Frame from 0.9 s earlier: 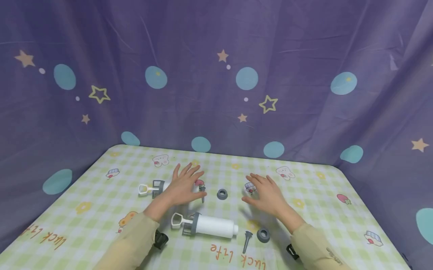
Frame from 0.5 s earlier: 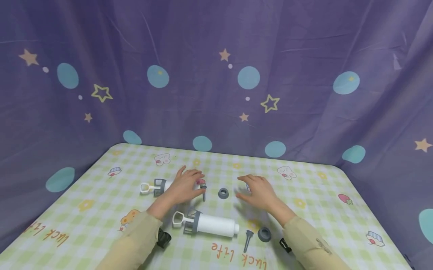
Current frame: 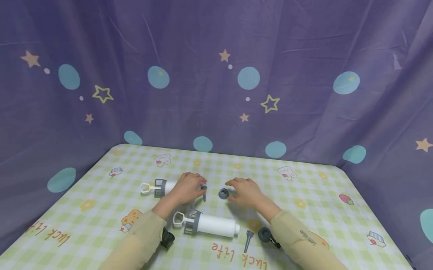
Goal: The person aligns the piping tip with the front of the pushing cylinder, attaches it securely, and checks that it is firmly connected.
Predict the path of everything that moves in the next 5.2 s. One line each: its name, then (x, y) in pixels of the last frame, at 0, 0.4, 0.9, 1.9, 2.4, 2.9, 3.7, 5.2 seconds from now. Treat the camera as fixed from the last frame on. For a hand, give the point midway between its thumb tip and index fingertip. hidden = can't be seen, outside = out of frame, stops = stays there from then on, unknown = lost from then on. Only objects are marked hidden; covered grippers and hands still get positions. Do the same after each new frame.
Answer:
long gray piping tip: (204, 194) (204, 193) (204, 195) (204, 192) (209, 188) (210, 185) (216, 181) (225, 181)
gray coupler ring: (223, 194) (223, 194) (225, 195) (229, 193) (231, 190) (228, 189) (223, 184) (224, 181)
left hand: (201, 187) (201, 190) (200, 191) (200, 187) (202, 184) (202, 182) (205, 179) (216, 183)
right hand: (222, 191) (218, 195) (219, 196) (222, 195) (224, 192) (220, 189) (217, 184) (217, 181)

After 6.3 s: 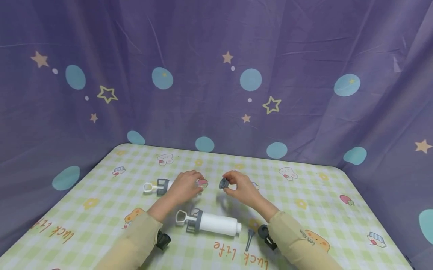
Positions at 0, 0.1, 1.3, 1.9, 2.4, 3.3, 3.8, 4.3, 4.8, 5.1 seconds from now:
white piping cylinder with plunger: (174, 187) (174, 187) (181, 185) (184, 179) (189, 177) stops
left hand: (199, 184) (196, 185) (194, 185) (198, 178) (202, 179) (206, 181) stops

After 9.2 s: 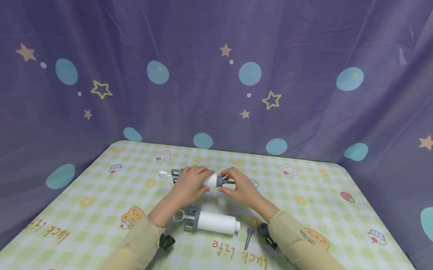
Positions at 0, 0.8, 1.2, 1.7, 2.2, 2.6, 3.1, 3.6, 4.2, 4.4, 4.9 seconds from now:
white piping cylinder with plunger: (191, 178) (190, 179) (186, 180) (184, 183) stops
long gray piping tip: (229, 182) (229, 181) (224, 183) (218, 184) (214, 188) (215, 187) (219, 190) stops
gray coupler ring: (220, 181) (220, 180) (216, 182) (210, 184) (209, 189) stops
left hand: (207, 180) (207, 181) (203, 182) (199, 184) (198, 188) (198, 185) (214, 191) (237, 212) (247, 232) stops
right hand: (214, 183) (213, 182) (209, 183) (204, 185) (204, 189) (207, 186) (228, 191) (242, 206) (252, 223) stops

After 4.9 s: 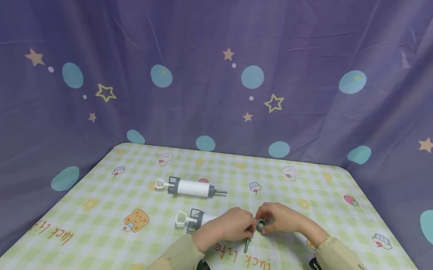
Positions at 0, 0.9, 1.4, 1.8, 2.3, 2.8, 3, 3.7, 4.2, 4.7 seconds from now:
long gray piping tip: (247, 242) (245, 231) (240, 206) (235, 195) (236, 184) (238, 175) (239, 175) (243, 180) (247, 183) (248, 184)
gray coupler ring: (260, 225) (257, 219) (259, 208) (253, 198) (250, 192) (247, 182) stops
left hand: (247, 237) (244, 220) (236, 199) (228, 188) (227, 179) (228, 173) (229, 174) (234, 181) (237, 183) (239, 183)
right hand: (253, 227) (252, 218) (253, 208) (245, 198) (242, 192) (241, 183) stops

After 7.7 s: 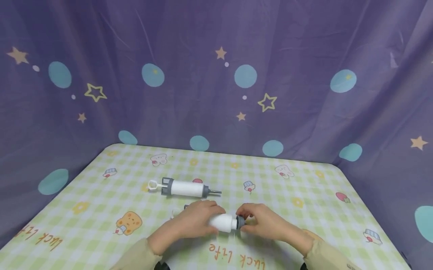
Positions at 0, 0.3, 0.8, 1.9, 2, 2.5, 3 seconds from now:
white piping cylinder with plunger: (206, 219) (207, 210) (209, 199) (205, 193) stops
long gray piping tip: (246, 224) (246, 216) (249, 207) (246, 194) stops
gray coupler ring: (240, 222) (240, 214) (241, 203) (236, 194) stops
left hand: (217, 223) (217, 213) (220, 202) (216, 194) stops
right hand: (232, 224) (233, 216) (233, 204) (228, 195) (229, 194) (229, 192) (231, 189)

